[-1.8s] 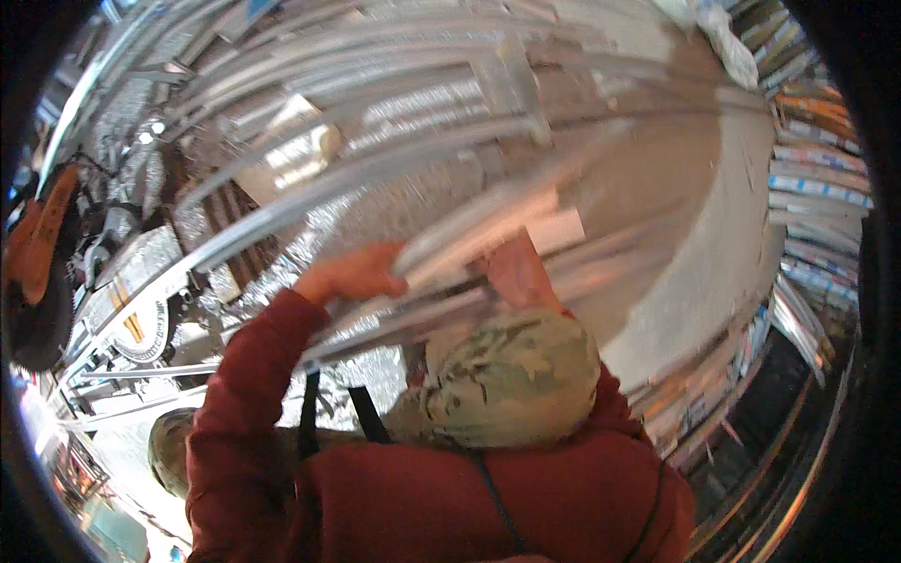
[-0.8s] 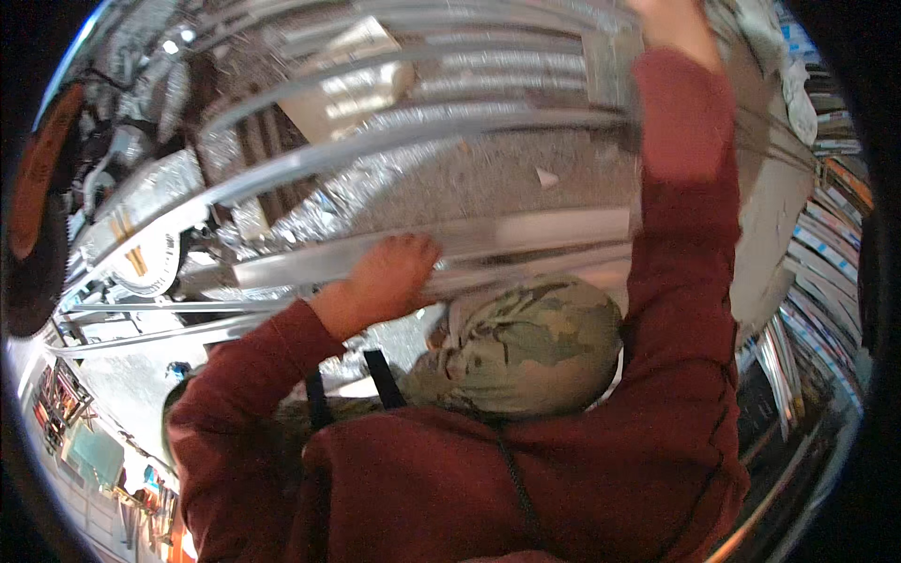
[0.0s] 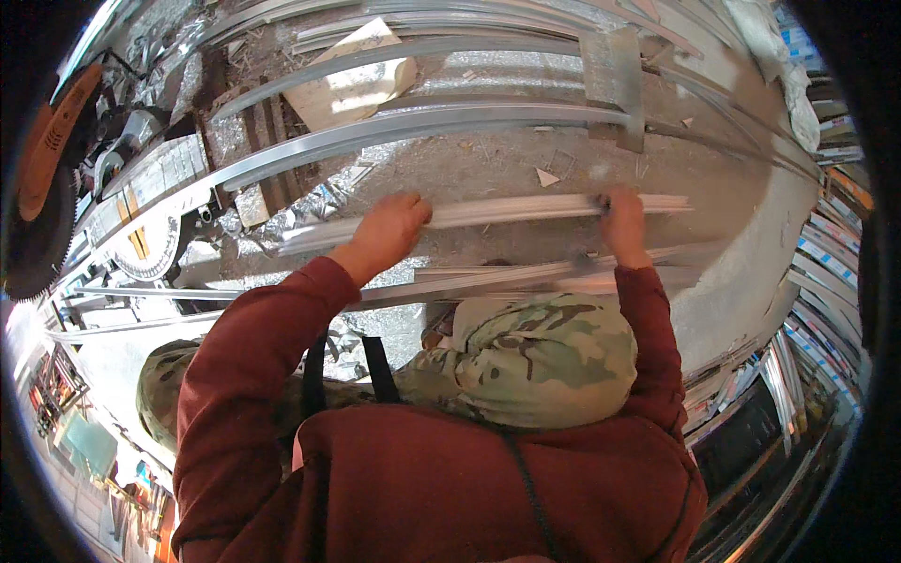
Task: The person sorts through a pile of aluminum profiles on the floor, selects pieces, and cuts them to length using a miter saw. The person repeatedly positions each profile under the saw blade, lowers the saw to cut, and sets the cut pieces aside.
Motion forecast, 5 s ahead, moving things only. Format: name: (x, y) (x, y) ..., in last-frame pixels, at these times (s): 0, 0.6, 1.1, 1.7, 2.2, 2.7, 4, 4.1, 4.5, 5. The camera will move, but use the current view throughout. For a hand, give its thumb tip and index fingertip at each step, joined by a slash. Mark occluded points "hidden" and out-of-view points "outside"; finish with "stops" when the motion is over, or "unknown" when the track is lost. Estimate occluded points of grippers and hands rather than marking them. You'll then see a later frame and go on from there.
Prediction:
worn paper pad: (352, 77) (352, 77) (360, 94) (378, 150) (385, 186) (364, 175) stops
medium aluminum profile: (556, 273) (556, 273) (556, 273) hidden hidden hidden (585, 281) (584, 278) (508, 256) (486, 229)
long aluminum profile: (422, 291) (422, 291) (422, 291) (422, 291) (422, 291) (422, 291) (401, 328) (396, 322) (381, 321) (364, 280)
small silver tape measure: (602, 203) (545, 162) (537, 158) (554, 167) (517, 183) hidden hidden hidden hidden hidden
left hand: (412, 233)/(421, 219) (390, 168)/(387, 139) (366, 125)/(366, 99) (355, 189)/(361, 160) (382, 218)/(391, 178) (369, 253)/(377, 225) (325, 353)/(335, 333) (324, 347)/(334, 326) (326, 341)/(334, 319) (321, 311)/(337, 280)
right hand: (596, 216)/(604, 197) (534, 177)/(558, 142) (530, 165)/(534, 146) (544, 168)/(552, 150) (496, 194)/(500, 179) outside (456, 286)/(468, 261) (455, 283)/(462, 261) (357, 243)/(364, 235) (389, 265)/(407, 250)

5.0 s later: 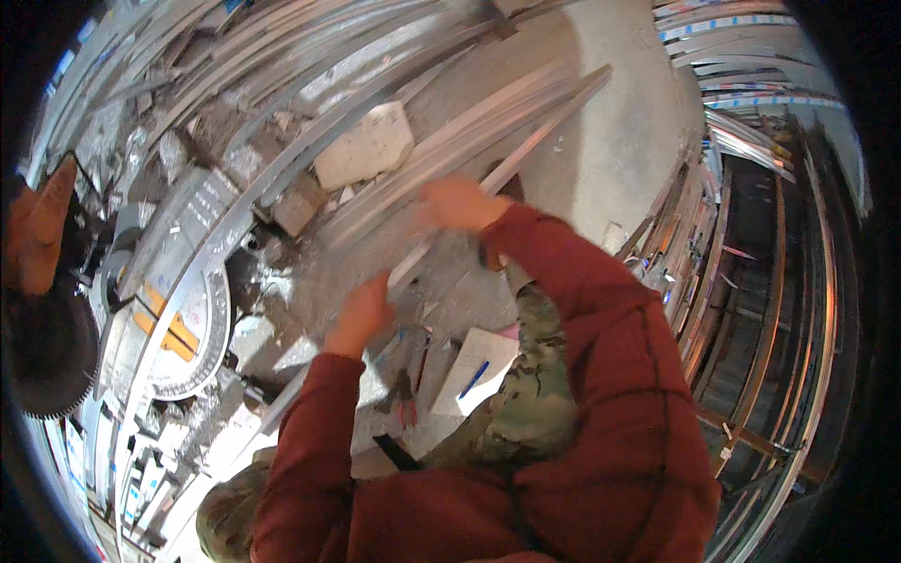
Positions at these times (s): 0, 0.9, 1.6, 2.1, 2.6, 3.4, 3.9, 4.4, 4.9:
long thin aluminum strip: (232, 222) (232, 222) (232, 222) (157, 348) (159, 284) (167, 290) (160, 293) (165, 274) (151, 295)
long aluminum profile: (408, 265) (294, 386) stops
left hand: (394, 308)/(390, 272) (104, 489)/(82, 459) (180, 497)/(172, 484) (137, 399)/(125, 391) (120, 371)/(114, 373) (128, 376)/(124, 380) (124, 374)/(121, 376) (126, 364)/(123, 373) (127, 351)/(125, 369)
right hand: (428, 217)/(430, 202) (575, 358)/(582, 346) (519, 303)/(524, 290) (348, 240)/(351, 207) (251, 168)/(260, 132) (237, 172)/(253, 133) (248, 148)/(306, 103) (253, 144)/(307, 94) unknown

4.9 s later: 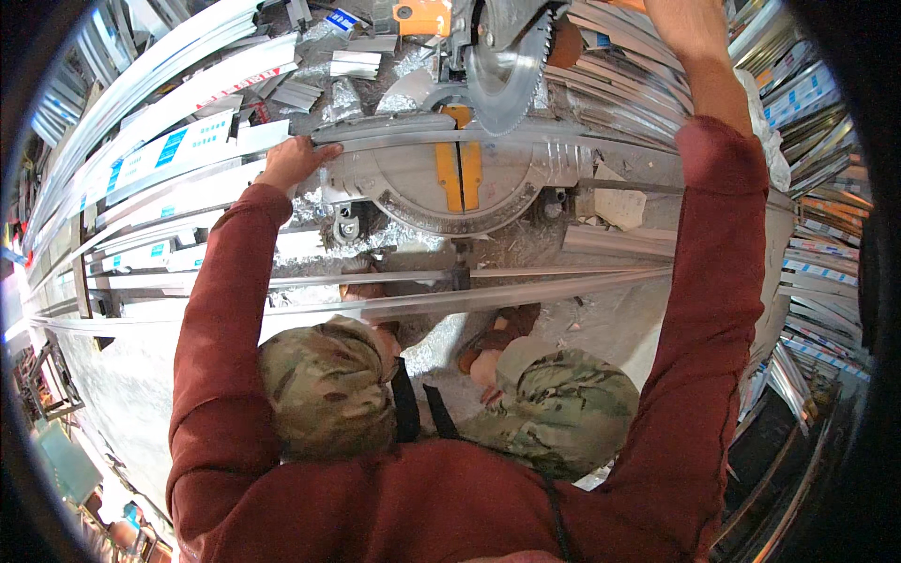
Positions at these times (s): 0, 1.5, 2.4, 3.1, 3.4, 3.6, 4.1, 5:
orange miter saw head: (510, 49) (518, 128) (516, 125) (510, 132) (524, 108) (530, 59) (538, 22) (538, 22)
long thin aluminum strip: (394, 139) (379, 135) (387, 136) (389, 135) (394, 137) (392, 138) (379, 149) (382, 153)
short thin aluminum strip: hidden hidden hidden hidden hidden (620, 158) (592, 161) (655, 291)
left hand: (344, 148)/(306, 158) (347, 147)/(316, 150) (339, 146)/(308, 152) (341, 146)/(310, 149) (339, 146)/(306, 151) (331, 149)/(302, 151) (264, 174)/(240, 168) (268, 163)/(250, 157)
right hand: outside (548, 226)/(585, 204) (529, 238)/(569, 218) (522, 246)/(564, 225) (570, 186)/(606, 167) (693, 104)/(686, 81) (579, 165)/(580, 156) (656, 295)/(666, 283)

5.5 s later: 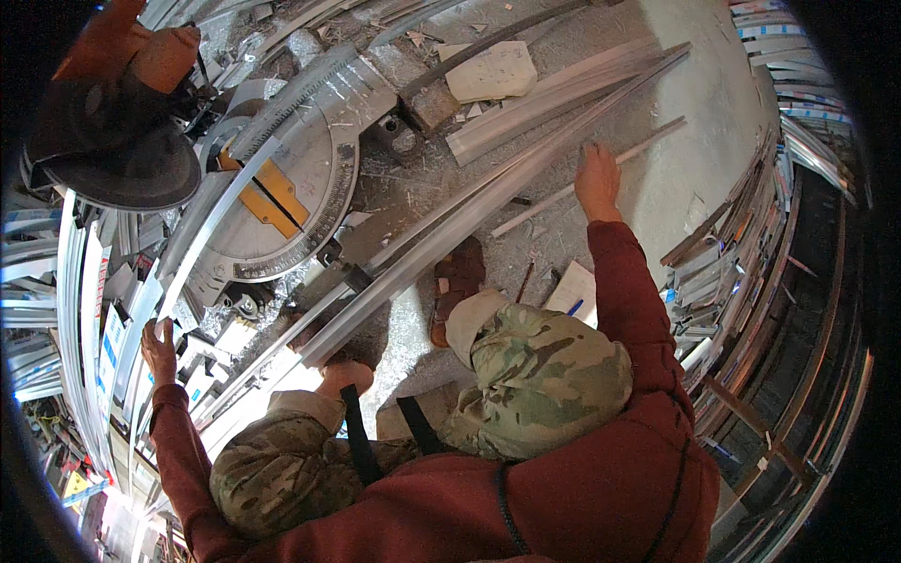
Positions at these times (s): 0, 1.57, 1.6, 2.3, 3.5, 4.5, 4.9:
orange miter saw head: (120, 113) (120, 113) (120, 113) (162, 136) (231, 144) (223, 157) (113, 116)
long thin aluminum strip: (190, 260) (239, 202) (240, 197) (215, 207) (225, 200) (223, 197) (221, 214)
short thin aluminum strip: (591, 179) (601, 201) stops
left hand: (167, 319)/(152, 318) (186, 277)/(176, 286) (185, 277)/(175, 286) (209, 240)/(205, 256) (204, 240)/(192, 257) (202, 239)/(192, 256) (195, 259)/(184, 269)
right hand: (577, 168)/(580, 153) (624, 30)/(636, 10) (610, 9)/outside (195, 86)/(180, 16) (307, 253)/(341, 189) (304, 260)/(335, 186) outside

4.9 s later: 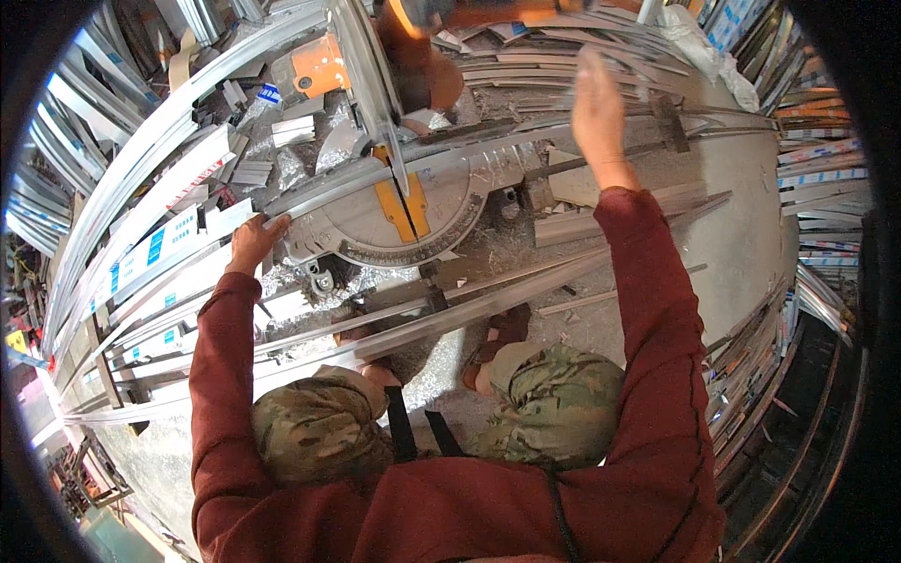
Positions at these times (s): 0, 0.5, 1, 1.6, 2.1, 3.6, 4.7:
orange miter saw head: (394, 63) (394, 63) (394, 63) (394, 63) (394, 63) (389, 49) (422, 137)
long thin aluminum strip: (324, 198) (282, 216) (282, 216) (312, 229) (402, 239) (359, 183) (336, 185)
short thin aluminum strip: (528, 135) (554, 176) (627, 284) (643, 275) stops
left hand: (285, 222)/(262, 226) (247, 241)/(231, 242) (248, 243)/(229, 239) (278, 251)/(262, 247) (311, 275)/(301, 271) (297, 212)/(268, 228) (302, 208)/(276, 220)
right hand: (566, 83)/(565, 57) (536, 190)/(532, 182) (617, 288)/(615, 280) (590, 281)/(598, 271) (543, 204)/(538, 189) outside (463, 236)/(500, 208)

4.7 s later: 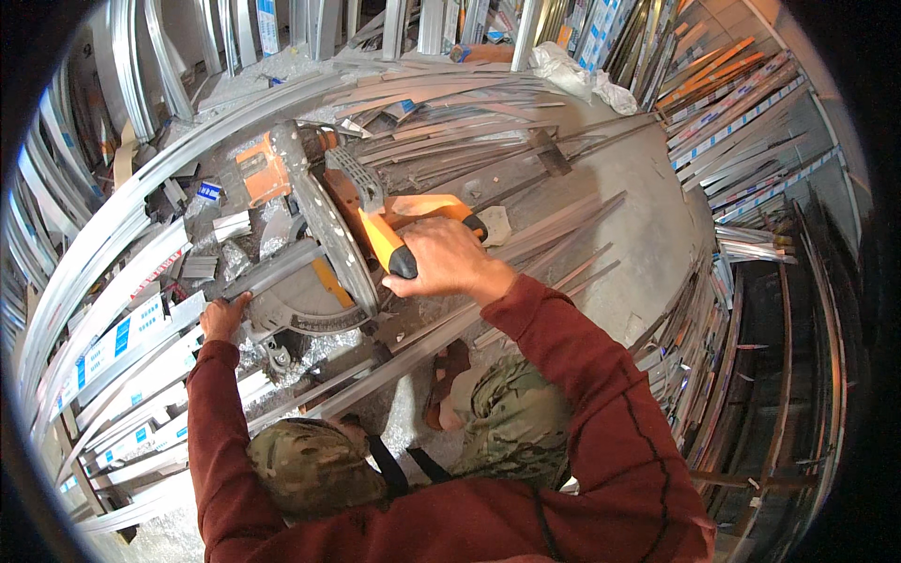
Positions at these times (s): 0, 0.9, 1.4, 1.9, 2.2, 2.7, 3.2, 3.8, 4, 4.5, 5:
orange miter saw head: (345, 211) (342, 225) (339, 218) (316, 156) (316, 156) (316, 156) (316, 156) (316, 156) (316, 156) (316, 156) (322, 167)
long thin aluminum strip: (275, 272) (274, 275) (275, 274) (264, 288) (232, 307) (258, 310) (364, 308) (283, 278) (284, 279) (295, 269) (294, 267)
short thin aluminum strip: hidden hidden hidden (428, 192) (447, 211) (539, 300) (527, 276) stops
left hand: (249, 295)/(225, 310) (247, 294)/(224, 311) (244, 296)/(225, 311) (232, 315)/(209, 320) (195, 338)/(182, 338) (216, 344)/(201, 346) (310, 342)/(299, 339) (209, 333)/(196, 336) (207, 330)/(194, 340) (226, 316)/(208, 327) (254, 297)/(231, 317)
right hand: (391, 281)/(415, 254) (393, 300)/(415, 269) (389, 281)/(411, 245) (434, 193)/(432, 180) (438, 224)/(437, 219) (535, 311)/(532, 305) (434, 288)/(425, 268) (502, 229)/(516, 212) (499, 246)/(507, 233) (550, 202)/(558, 194) (352, 97)/(382, 94)

